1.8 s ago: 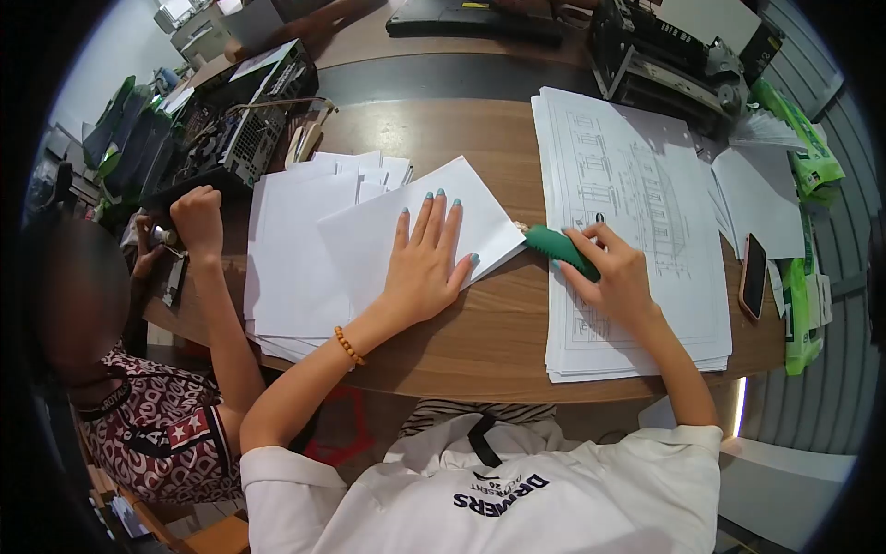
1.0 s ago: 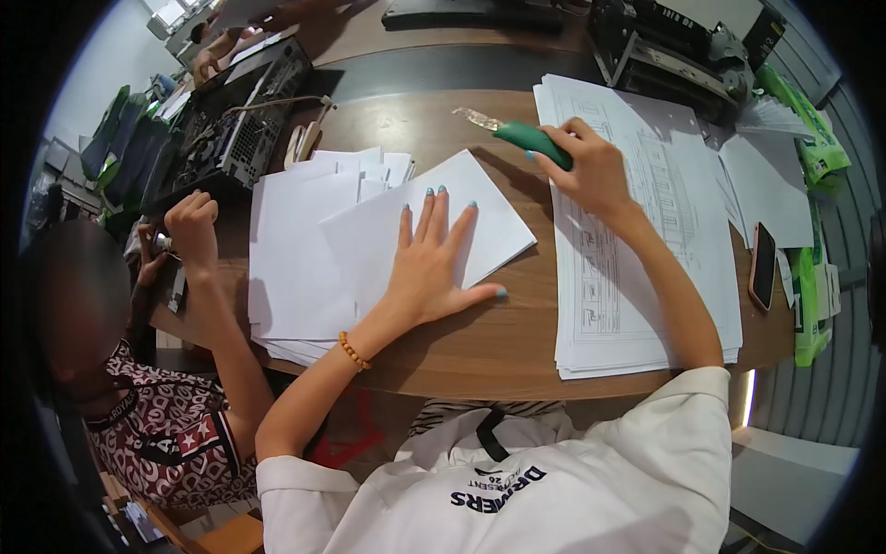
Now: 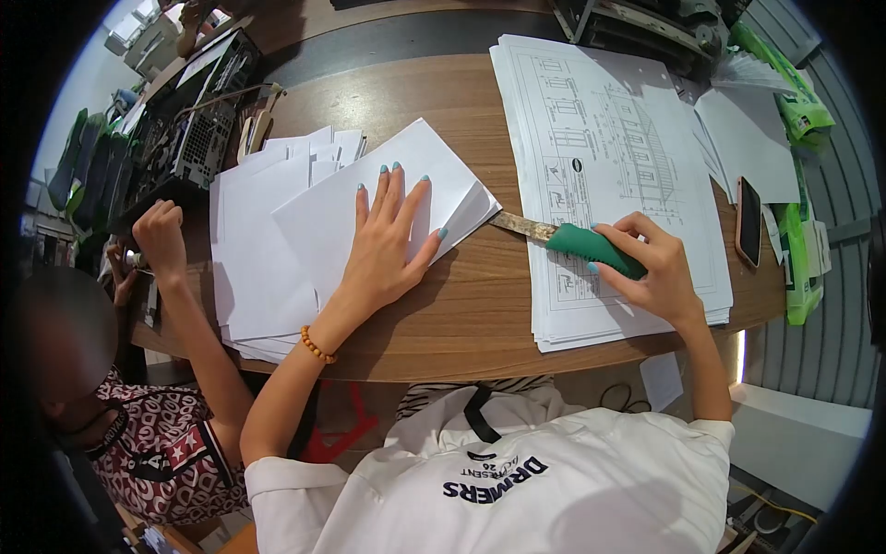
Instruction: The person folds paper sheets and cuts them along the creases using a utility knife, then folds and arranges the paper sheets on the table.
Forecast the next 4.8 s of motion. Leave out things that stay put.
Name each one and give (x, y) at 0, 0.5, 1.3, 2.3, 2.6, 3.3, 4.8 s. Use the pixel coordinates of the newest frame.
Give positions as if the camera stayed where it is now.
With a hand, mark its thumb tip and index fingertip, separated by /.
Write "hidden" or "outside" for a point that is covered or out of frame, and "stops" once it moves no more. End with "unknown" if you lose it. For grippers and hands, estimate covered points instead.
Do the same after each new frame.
green utility knife: (577, 242) (571, 237) (518, 173) (487, 141) (490, 144) (487, 89) (503, 97)
small folded white paper sheets: (383, 209) (385, 209) (388, 208) (380, 213) (383, 211) (382, 214) (264, 253)
left hand: (430, 235)/(423, 180) (455, 251)/(430, 180) (448, 250)/(454, 198) (449, 251)/(455, 196) (457, 255)/(459, 198) (457, 255)/(443, 183) (317, 268)/(301, 272)
right hand: (604, 267)/(602, 231) (597, 265)/(597, 224) (545, 193)/(539, 155) (512, 157)/(504, 122) (514, 160)/(507, 126) (496, 109)/(508, 75) (515, 118)/(525, 95)

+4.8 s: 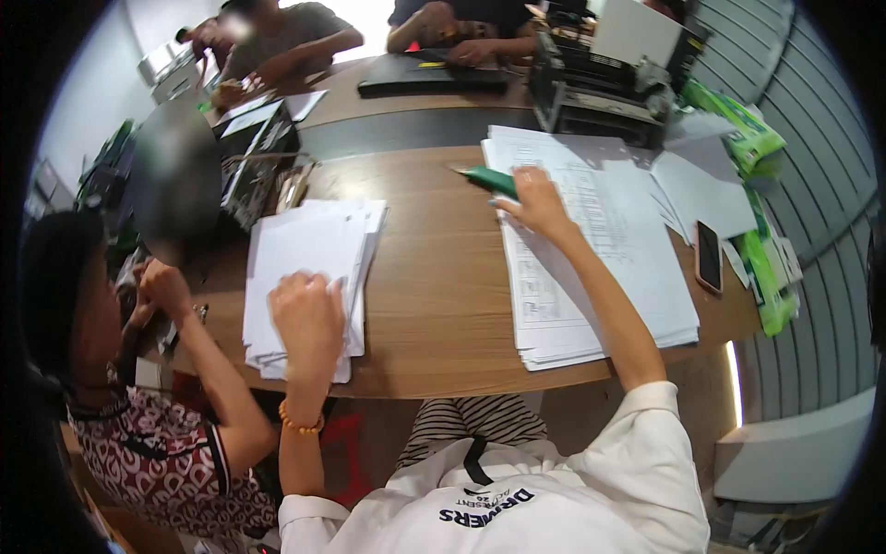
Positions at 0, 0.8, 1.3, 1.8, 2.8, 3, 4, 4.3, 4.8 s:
green utility knife: (489, 179) (661, 171) (666, 191) stops
large technical drawing sheets: (587, 242) (587, 242) (585, 241) (561, 244) (492, 304) (477, 304) stops
left hand: (348, 289)/(334, 293) (527, 264)/(508, 277) (514, 262)/(501, 278) (416, 258)/(414, 268) (486, 347)/(467, 296) (479, 343)/(450, 297) (469, 341)/(446, 297) (471, 342)/(445, 297) (477, 346)/(446, 298)
right hand: (498, 195)/(505, 177) (661, 184)/(671, 179) (589, 364)/(583, 311) (580, 359)/(575, 348) (460, 241)/(450, 234) (494, 272)/(484, 235) unknown

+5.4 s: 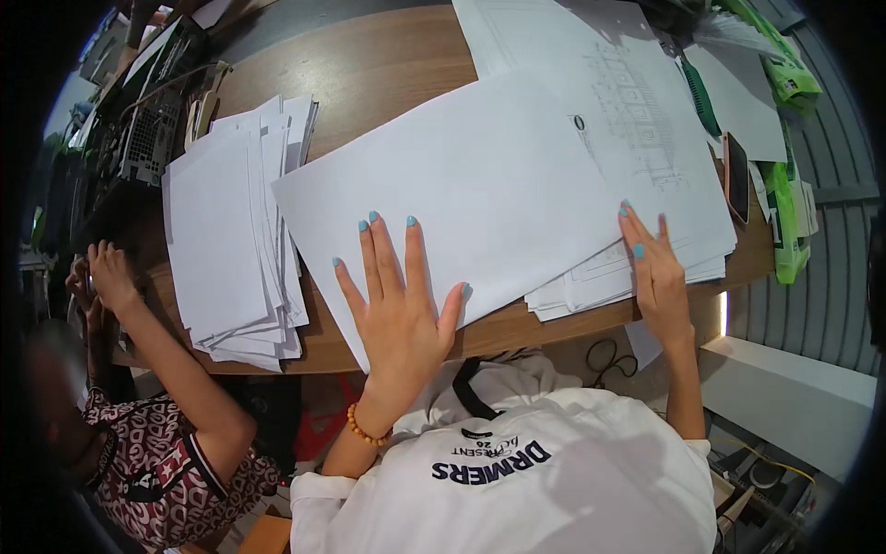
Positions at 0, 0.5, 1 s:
left hand: (456, 287)/(410, 226) (486, 351)/(501, 299) (387, 373)/(394, 344)
right hand: (631, 259)/(621, 217) (582, 296)/(553, 269) (743, 201)/(743, 174)

